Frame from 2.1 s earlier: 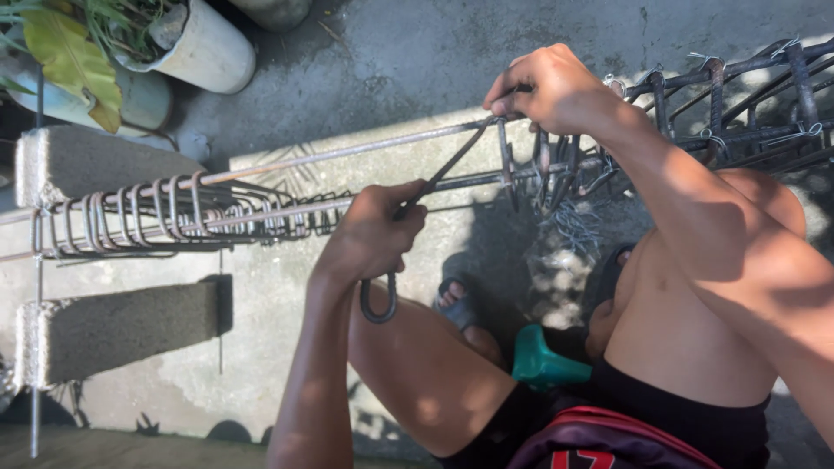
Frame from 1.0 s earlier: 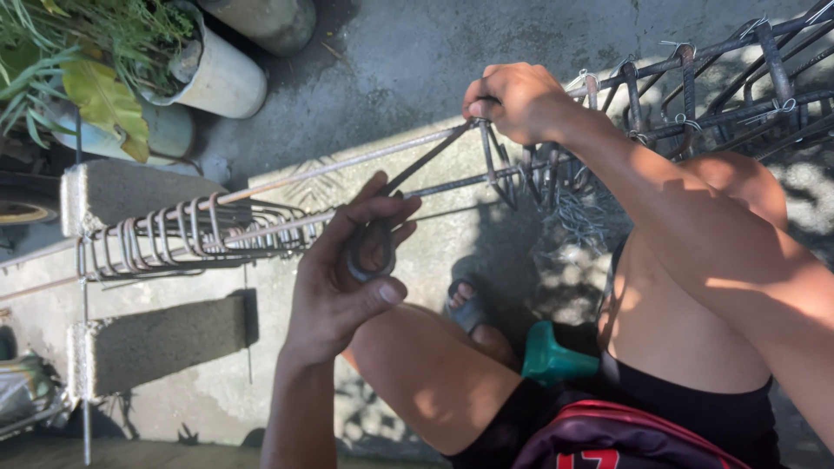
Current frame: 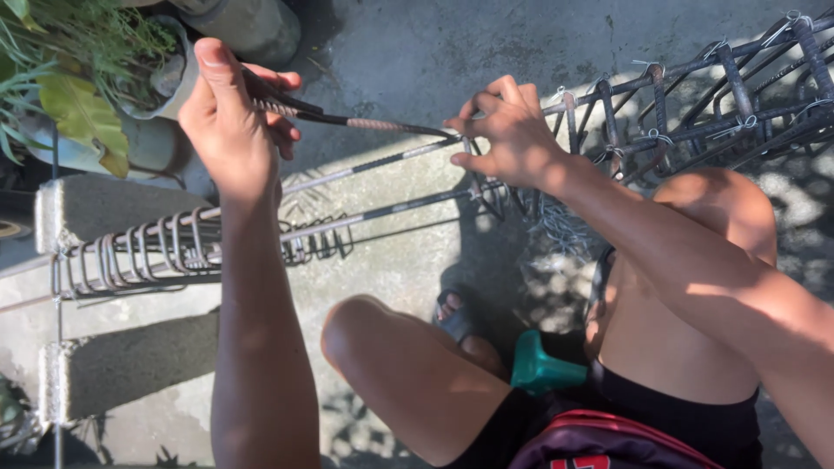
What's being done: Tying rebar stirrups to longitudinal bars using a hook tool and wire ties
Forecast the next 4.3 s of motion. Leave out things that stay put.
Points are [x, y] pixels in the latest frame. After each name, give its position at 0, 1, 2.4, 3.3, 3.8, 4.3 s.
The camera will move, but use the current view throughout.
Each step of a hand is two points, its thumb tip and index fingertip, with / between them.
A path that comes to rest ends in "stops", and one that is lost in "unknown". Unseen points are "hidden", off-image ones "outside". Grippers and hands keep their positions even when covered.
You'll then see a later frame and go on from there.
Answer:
bent rebar hook tool: [332, 120] [343, 164] [408, 260] [432, 263] [367, 209] [335, 131]
left hand: [197, 53]/[278, 89] [240, 113]/[286, 135] [337, 308]/[327, 279] [402, 313]/[387, 283] [313, 234]/[310, 197] [247, 146]/[264, 125]
right hand: [453, 164]/[450, 131] [461, 151]/[453, 135] [463, 155]/[452, 137] [467, 150]/[456, 139] [468, 151]/[455, 132] [485, 135]/[458, 127]

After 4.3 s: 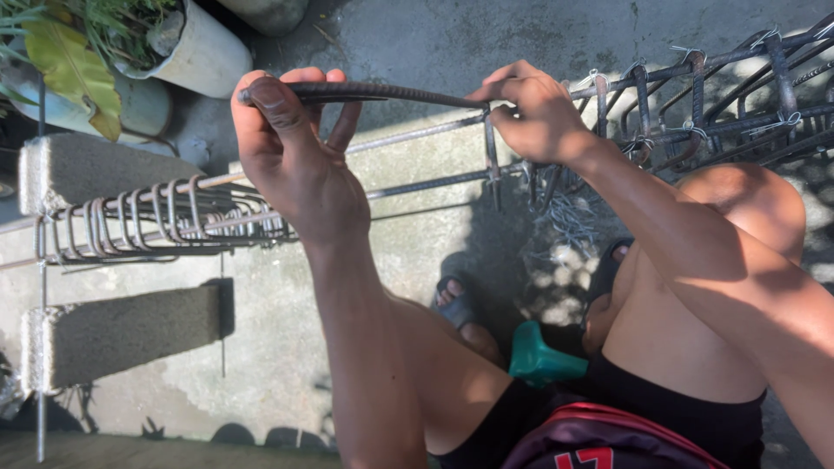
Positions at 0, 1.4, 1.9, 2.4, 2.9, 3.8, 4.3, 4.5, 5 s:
bent rebar hook tool: [358, 90] [352, 20] [347, 43] [351, 53] [352, 27] [464, 167] [429, 147] [454, 153] [420, 125]
left hand: [262, 99]/[279, 80] outside/[284, 8] [236, 10]/[288, 39] [270, 35]/[312, 40] outside [469, 170]/[462, 175] [439, 154]/[433, 161] [459, 153]/[452, 157] [427, 125]/[425, 133]
right hand: [503, 114]/[475, 104] [504, 103]/[482, 105] [508, 106]/[475, 92] [486, 96]/[473, 94] [512, 91]/[483, 80] [494, 105]/[499, 107] stops

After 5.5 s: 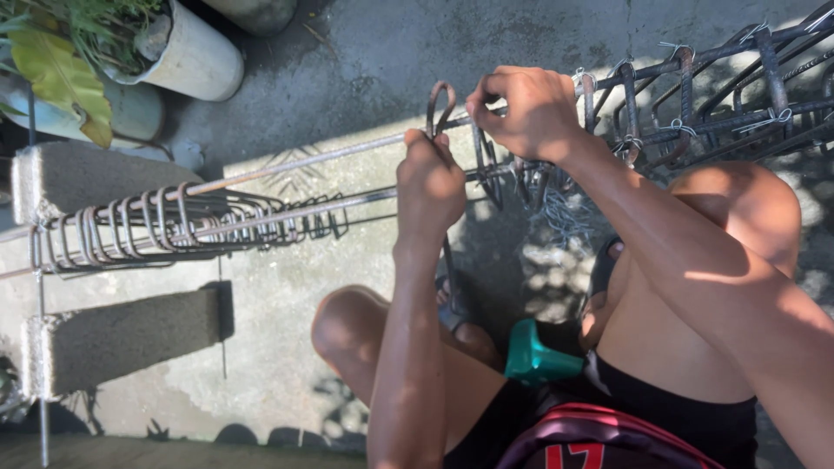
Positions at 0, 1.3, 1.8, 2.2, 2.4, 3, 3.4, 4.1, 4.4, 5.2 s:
bent rebar hook tool: [434, 143] [250, 354] [197, 292] [51, 307] [78, 267] [166, 234] [137, 265] [198, 270] [194, 267] [193, 253]
left hand: [442, 144]/[436, 148] [264, 366]/[258, 356] [238, 333]/[241, 316] [87, 314]/[49, 308] [112, 279]/[93, 269] [190, 270]/[183, 256] [185, 309]/[201, 300] [243, 290]/[263, 307] [238, 295]/[263, 297] [231, 314]/[215, 300]
right hand: [476, 109]/[482, 109] [488, 155]/[485, 107] [513, 144]/[501, 94] unknown

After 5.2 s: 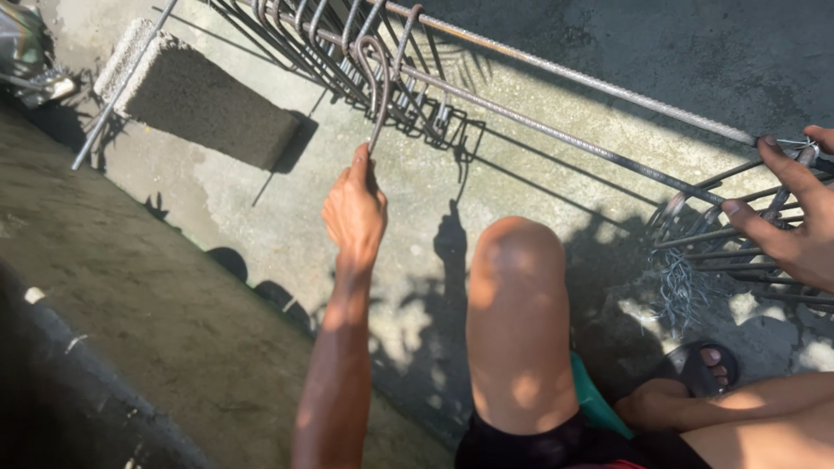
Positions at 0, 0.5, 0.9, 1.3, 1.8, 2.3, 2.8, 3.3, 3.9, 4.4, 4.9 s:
bent rebar hook tool: [380, 94] [382, 53] [385, 52] [387, 48] [387, 42] [388, 12] [364, 79] [399, 88] outside outside [437, 38]
rectangular rebar stirrup: [399, 72] [399, 72] [399, 72] [399, 72] [399, 72] [399, 72] [399, 72] [414, 79] [408, 78] [408, 78] [423, 79]
left hand: [368, 175]/[363, 151] [343, 105]/[350, 98] [340, 118]/[346, 102] [362, 128]/[347, 62] [334, 92]/[346, 79] [348, 96]/[353, 75] [379, 166]/[374, 147] [384, 165]/[383, 153] [352, 67]/[354, 68] [351, 72]/[354, 56] [372, 90]/[371, 90]
right hand: [735, 208]/[766, 150] [730, 205]/[760, 147] [723, 208]/[760, 147] [726, 198]/[761, 138] [722, 198]/[760, 138] [721, 198]/[759, 140] [722, 209]/[760, 148] [723, 207]/[762, 149] [716, 208]/[758, 143] [709, 204]/[751, 138] [716, 202]/[755, 138]

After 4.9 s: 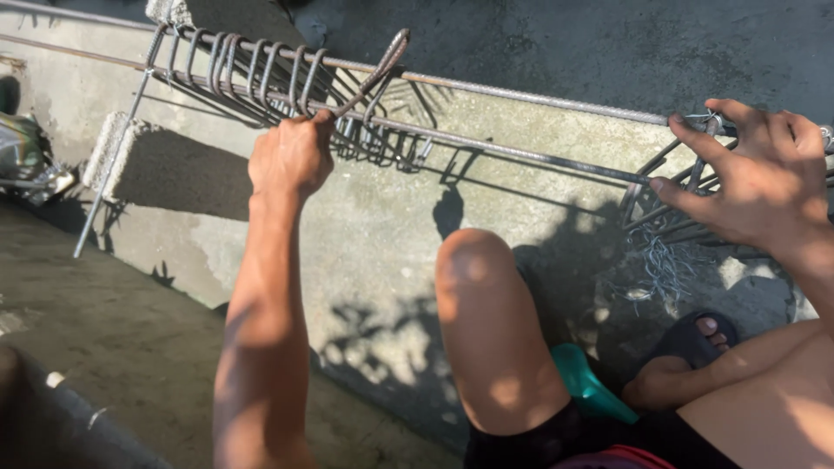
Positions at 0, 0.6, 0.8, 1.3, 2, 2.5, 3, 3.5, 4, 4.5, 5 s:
bent rebar hook tool: [375, 76] [285, 143] [339, 151] [354, 160] [282, 81] [364, 108] [319, 141] [396, 154] [328, 158] [353, 140] [367, 86]
rectangular rebar stirrup: [370, 115] [367, 129] [367, 124] [390, 123] [393, 125] [393, 125] [395, 124] [399, 123] [399, 126] [410, 125] [417, 126]
left hand: [325, 134]/[324, 134] [319, 214]/[310, 194] [344, 213]/[344, 196] [357, 224]/[362, 209] [312, 155]/[327, 165] [368, 165]/[367, 174] [355, 203]/[358, 211] [384, 223]/[382, 217] [360, 227]/[358, 228] [350, 209]/[350, 206] [355, 153]/[353, 151]

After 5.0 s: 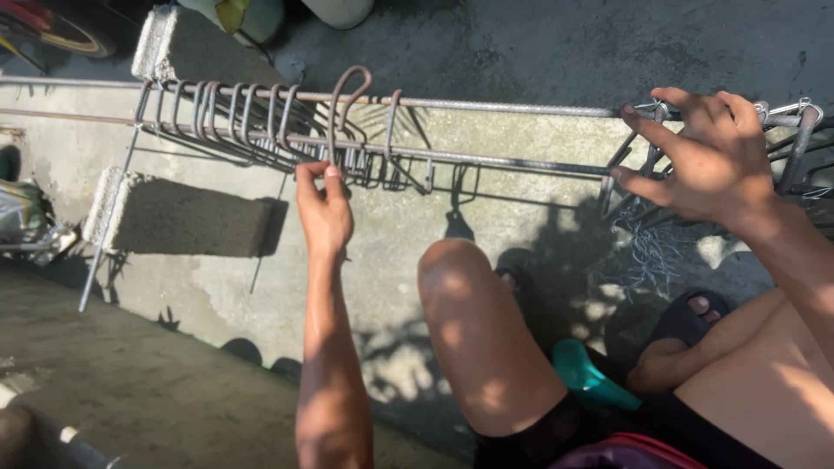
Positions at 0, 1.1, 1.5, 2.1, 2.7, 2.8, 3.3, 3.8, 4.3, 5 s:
bent rebar hook tool: [338, 111] [361, 158] [329, 183] [389, 188] [376, 125] [381, 123] [413, 126] [433, 158] [416, 182] [432, 194]
rectangular rebar stirrup: [390, 143] [405, 146] [409, 147] [429, 147] [433, 149] [425, 144] [440, 150] [463, 151] [475, 153] [494, 154]
left hand: [333, 174]/[331, 173] [358, 225]/[356, 220] [354, 255]/[354, 252] [382, 255]/[382, 252] [357, 190]/[357, 192] [363, 184]/[364, 188] [385, 185]/[382, 184] [409, 218]/[407, 212] [392, 253]/[391, 249] [402, 258]/[403, 254]

